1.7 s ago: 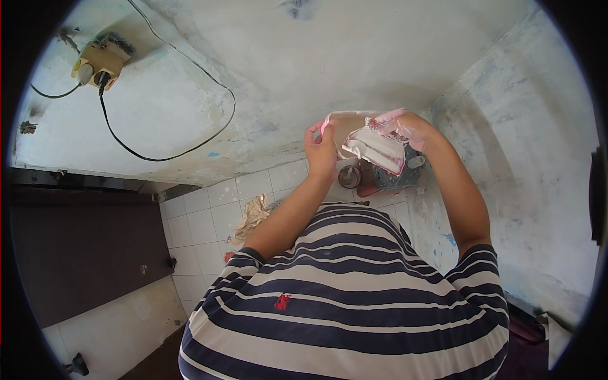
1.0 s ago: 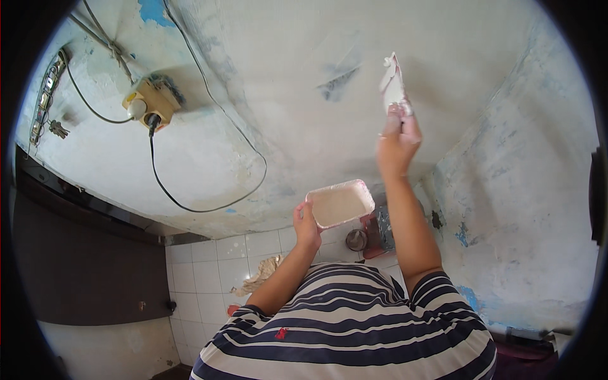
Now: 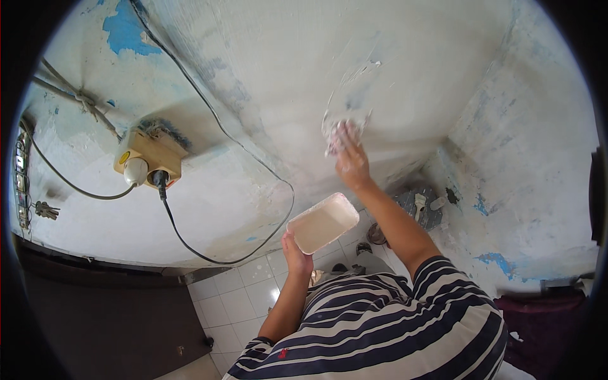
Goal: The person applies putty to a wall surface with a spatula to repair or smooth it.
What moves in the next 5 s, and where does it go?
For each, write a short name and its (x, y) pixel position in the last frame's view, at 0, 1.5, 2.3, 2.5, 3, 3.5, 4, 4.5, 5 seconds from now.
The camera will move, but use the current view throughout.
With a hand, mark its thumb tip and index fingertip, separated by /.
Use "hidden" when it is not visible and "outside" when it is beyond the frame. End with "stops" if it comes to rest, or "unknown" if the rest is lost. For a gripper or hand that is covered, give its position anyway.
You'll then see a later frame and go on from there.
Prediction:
pink rectangular putty tub: (323, 223) (323, 217) (336, 225) (331, 227) (326, 233) (324, 237) stops
putty-covered red spatula: (345, 131) (384, 117) (402, 59) (365, 123) (374, 83) (406, 65) (376, 127) (338, 158) (361, 120)
left hand: (289, 230)/(296, 226) (288, 222)/(302, 214) (302, 224)/(312, 218) (296, 227)/(309, 219) (291, 234)/(305, 225) (288, 237)/(302, 228) stops
right hand: (344, 148)/(336, 132) (379, 142)/(377, 119) (404, 92)/(397, 70) (369, 140)/(358, 130) (375, 107)/(365, 89) (391, 97)/(389, 75) (383, 146)/(377, 129) (349, 170)/(337, 161) (361, 136)/(356, 121)

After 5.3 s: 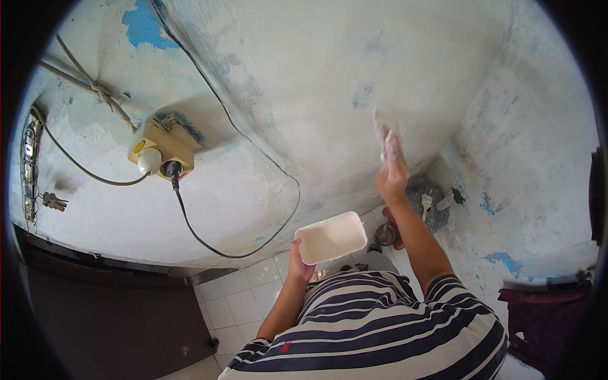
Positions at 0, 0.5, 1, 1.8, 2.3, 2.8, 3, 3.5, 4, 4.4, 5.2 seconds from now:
putty-covered red spatula: (386, 133) (368, 160) (364, 122) (355, 141) (360, 115) (391, 110) (401, 39) (358, 153) (374, 122) (404, 87) (390, 97)
right hand: (387, 153)/(385, 136) (374, 176)/(369, 162) (369, 142)/(359, 128) (364, 158)/(353, 149) (368, 130)/(357, 120) (393, 139)/(384, 128) (394, 80)/(385, 59) (366, 169)/(357, 158) (374, 144)/(363, 131) (398, 119)/(396, 100) (384, 128)/(376, 112)

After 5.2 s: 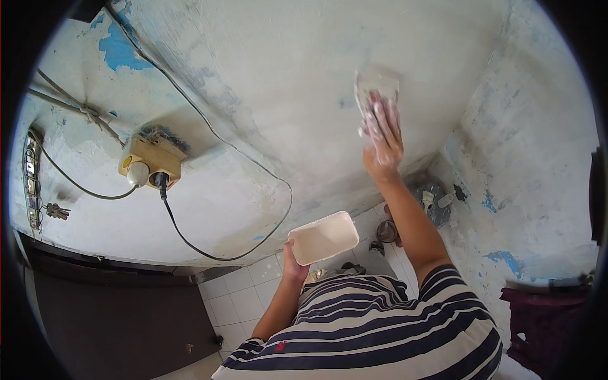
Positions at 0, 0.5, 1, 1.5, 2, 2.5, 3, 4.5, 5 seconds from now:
pink rectangular putty tub: (323, 237) (317, 238) (322, 236) (323, 239) (328, 239) (333, 239) (334, 243) (328, 237) (330, 235)
putty-covered red spatula: (377, 96) (351, 169) (354, 100) (369, 157) (339, 125) (384, 72) (340, 140) (404, 13) (351, 175)
left hand: (290, 239)/(305, 230) (286, 242)/(301, 233) (290, 239)/(305, 230) (292, 242)/(306, 234) (296, 242)/(310, 233) (300, 242)/(314, 234) (301, 248)/(315, 238) (296, 239)/(312, 230) (299, 237)/(314, 228)
right hand: (372, 128)/(362, 112) (364, 184)/(355, 171) (354, 122)/(340, 110) (370, 176)/(365, 162) (342, 147)/(330, 136) (396, 112)/(389, 90) (342, 158)/(335, 150) (415, 52)/(410, 36) (369, 187)/(360, 179)

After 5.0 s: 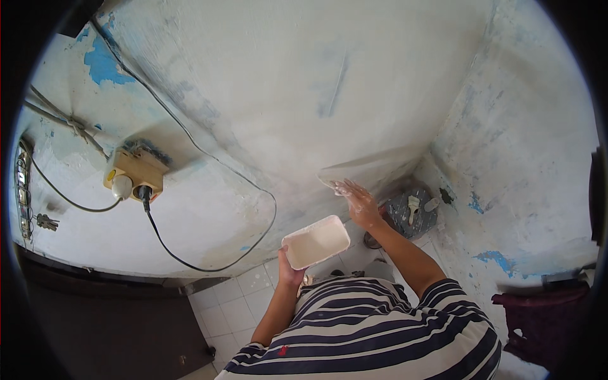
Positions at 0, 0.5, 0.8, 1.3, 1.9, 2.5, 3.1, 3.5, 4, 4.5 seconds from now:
pink rectangular putty tub: (315, 242) (352, 224) (380, 201) (398, 187) (401, 180) (405, 187) (402, 187) (398, 178) (396, 183) (396, 185)
putty-covered red spatula: (334, 182) (410, 169) (404, 190) (419, 203) (433, 204) (442, 167) (427, 156) (419, 185) (420, 193) (426, 199)
left hand: (285, 245)/(299, 236) (316, 227)/(332, 218) (347, 205)/(359, 197) (366, 189)/(361, 191) (372, 184)/(368, 188) (380, 192)/(368, 189) (377, 193)/(367, 193) (369, 187)/(365, 191) (365, 191)/(364, 191) (364, 192)/(365, 192)
right hand: (352, 193)/(343, 186) (427, 176)/(423, 162) (427, 198)/(416, 194) (432, 213)/(419, 209) (448, 213)/(438, 209) (447, 150)/(435, 140) (440, 157)/(430, 146) (432, 200)/(420, 195) (436, 205)/(424, 203) (441, 214)/(429, 211)

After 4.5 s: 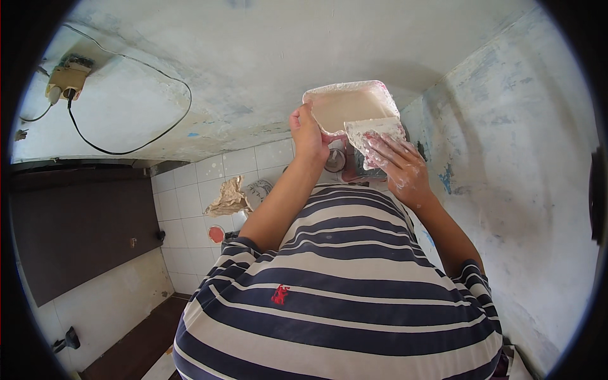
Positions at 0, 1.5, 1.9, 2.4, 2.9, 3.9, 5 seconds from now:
pink rectangular putty tub: (351, 108) (344, 106) (329, 94) (336, 105) (344, 104) (320, 92) (327, 117)
putty-covered red spatula: (374, 139) (371, 136) (376, 134) (410, 95) (346, 105) (375, 122) (390, 115)
left hand: (306, 102)/(312, 104) (301, 100)/(306, 104) (287, 93)/(286, 98) (297, 102)/(296, 106) (301, 99)/(302, 104) (276, 94)/(276, 99) (287, 115)/(281, 108)
right hand: (388, 165)/(372, 154) (381, 164)/(365, 152) (392, 157)/(378, 146) (430, 109)/(434, 95) (359, 132)/(351, 127) (396, 150)/(389, 138) (396, 90)/(388, 78)

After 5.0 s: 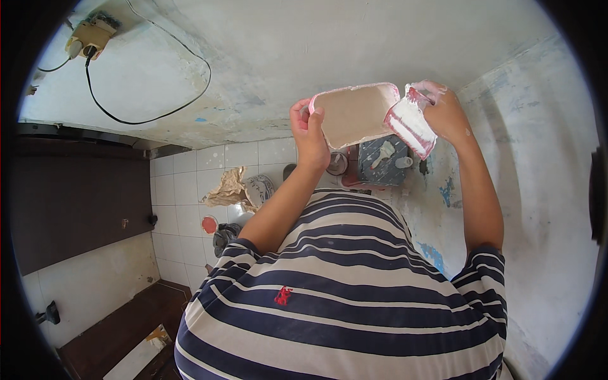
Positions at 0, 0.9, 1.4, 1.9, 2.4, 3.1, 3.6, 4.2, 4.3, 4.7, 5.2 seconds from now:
pink rectangular putty tub: (354, 116) (351, 116) (345, 116) (311, 118) (277, 125) (266, 126) (271, 122) (267, 127) (265, 127) (264, 128) (254, 126)
putty-covered red spatula: (413, 122) (369, 142) (381, 119) (412, 12) outside (341, 4) outside outside (307, 20) outside outside
left hand: (316, 108)/(310, 100) (325, 112)/(314, 108) (310, 112)/(303, 111) (276, 116)/(273, 114) (243, 124)/(241, 121) (233, 122)/(233, 120) (238, 118)/(239, 115) (234, 123)/(235, 120) (233, 124)/(233, 120) (233, 123)/(234, 120) (218, 125)/(228, 121)
right hand: (422, 99)/(415, 87) (377, 121)/(371, 117) (396, 109)/(385, 101) (417, 38)/(415, 24) outside (331, 20)/outside outside outside (305, 41)/(298, 23) outside (311, 19)/outside

